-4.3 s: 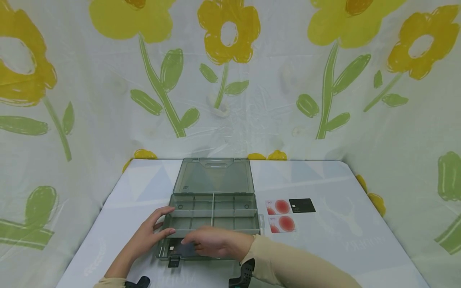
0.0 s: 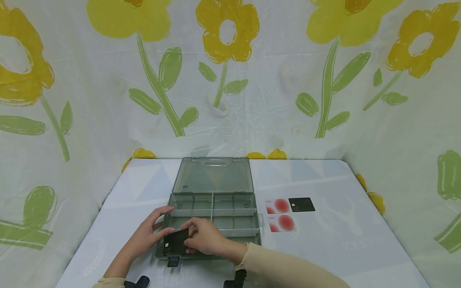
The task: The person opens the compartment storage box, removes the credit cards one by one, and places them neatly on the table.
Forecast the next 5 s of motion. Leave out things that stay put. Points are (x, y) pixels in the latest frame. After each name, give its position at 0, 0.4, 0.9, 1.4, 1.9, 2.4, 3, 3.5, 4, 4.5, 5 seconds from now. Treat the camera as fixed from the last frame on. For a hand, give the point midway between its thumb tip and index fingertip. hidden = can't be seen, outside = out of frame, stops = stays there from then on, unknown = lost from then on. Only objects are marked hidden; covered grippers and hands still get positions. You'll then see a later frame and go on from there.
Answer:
black credit card: (176, 242) (183, 241) (189, 241) (195, 238) (205, 234) (216, 232) (238, 226) (254, 221) (268, 220) (288, 218) (305, 217)
right hand: (180, 239) (186, 237) (193, 237) (200, 234) (211, 231) (223, 227) (245, 221) (260, 218) (275, 215) (294, 213) (311, 214)

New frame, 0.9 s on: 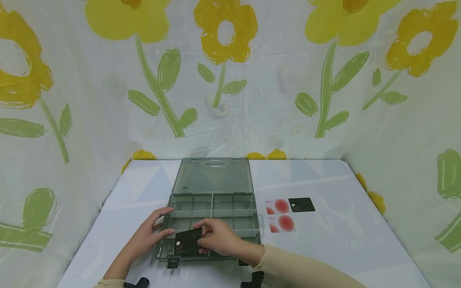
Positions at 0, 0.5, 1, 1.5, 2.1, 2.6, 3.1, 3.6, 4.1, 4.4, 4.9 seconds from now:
black credit card: (189, 242) (195, 239) (205, 235) (216, 232) (237, 227) (254, 222) (268, 220) (288, 218) (305, 218) (306, 220) (308, 221)
right hand: (193, 238) (200, 235) (211, 232) (222, 228) (244, 221) (259, 218) (275, 216) (294, 213) (311, 214) (311, 216) (313, 217)

